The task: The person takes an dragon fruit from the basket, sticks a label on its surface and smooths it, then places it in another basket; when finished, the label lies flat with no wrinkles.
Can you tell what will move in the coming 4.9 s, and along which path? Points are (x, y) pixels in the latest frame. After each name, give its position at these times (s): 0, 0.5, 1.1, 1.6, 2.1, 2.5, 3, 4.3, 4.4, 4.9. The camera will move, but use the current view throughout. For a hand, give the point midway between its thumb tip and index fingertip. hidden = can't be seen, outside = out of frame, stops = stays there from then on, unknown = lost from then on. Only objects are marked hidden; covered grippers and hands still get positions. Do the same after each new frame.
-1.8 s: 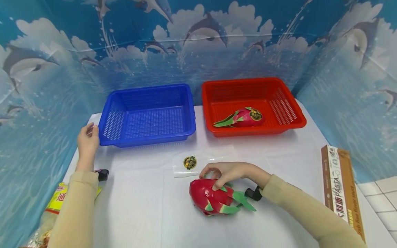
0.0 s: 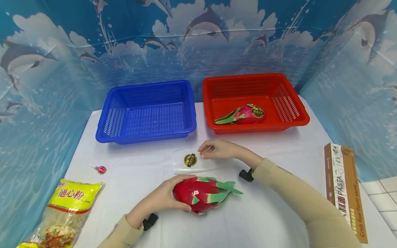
round black and yellow label: (190, 160) (190, 160) (190, 160) (188, 158) (190, 154) (200, 175) (197, 185) (198, 185) (199, 186) (201, 190)
left hand: (201, 192) (198, 189) (199, 192) (199, 192) (203, 191) (202, 191) (203, 193) (205, 182) (205, 183) (208, 186)
right hand: (207, 156) (199, 155) (200, 157) (201, 154) (203, 153) (212, 169) (212, 184) (208, 182) (208, 183) (209, 187)

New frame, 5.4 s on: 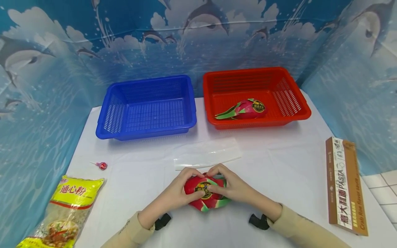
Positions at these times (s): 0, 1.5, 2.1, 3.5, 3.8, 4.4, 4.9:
left hand: (211, 185) (205, 182) (208, 178) (209, 182) (208, 181) stops

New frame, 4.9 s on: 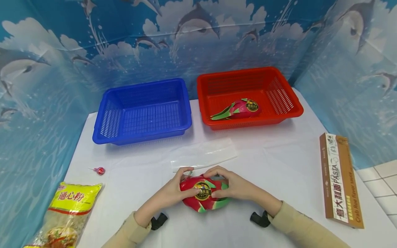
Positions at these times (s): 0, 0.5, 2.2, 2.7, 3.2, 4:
large red dragon fruit: (203, 194) (203, 193) (202, 175) (209, 96) (219, 82) (225, 96)
round black and yellow label: (202, 191) (202, 192) (198, 172) (205, 94) (221, 81) (228, 95)
left hand: (202, 179) (201, 182) (198, 164) (206, 96) (216, 81) (223, 90)
right hand: (212, 185) (242, 145) unknown

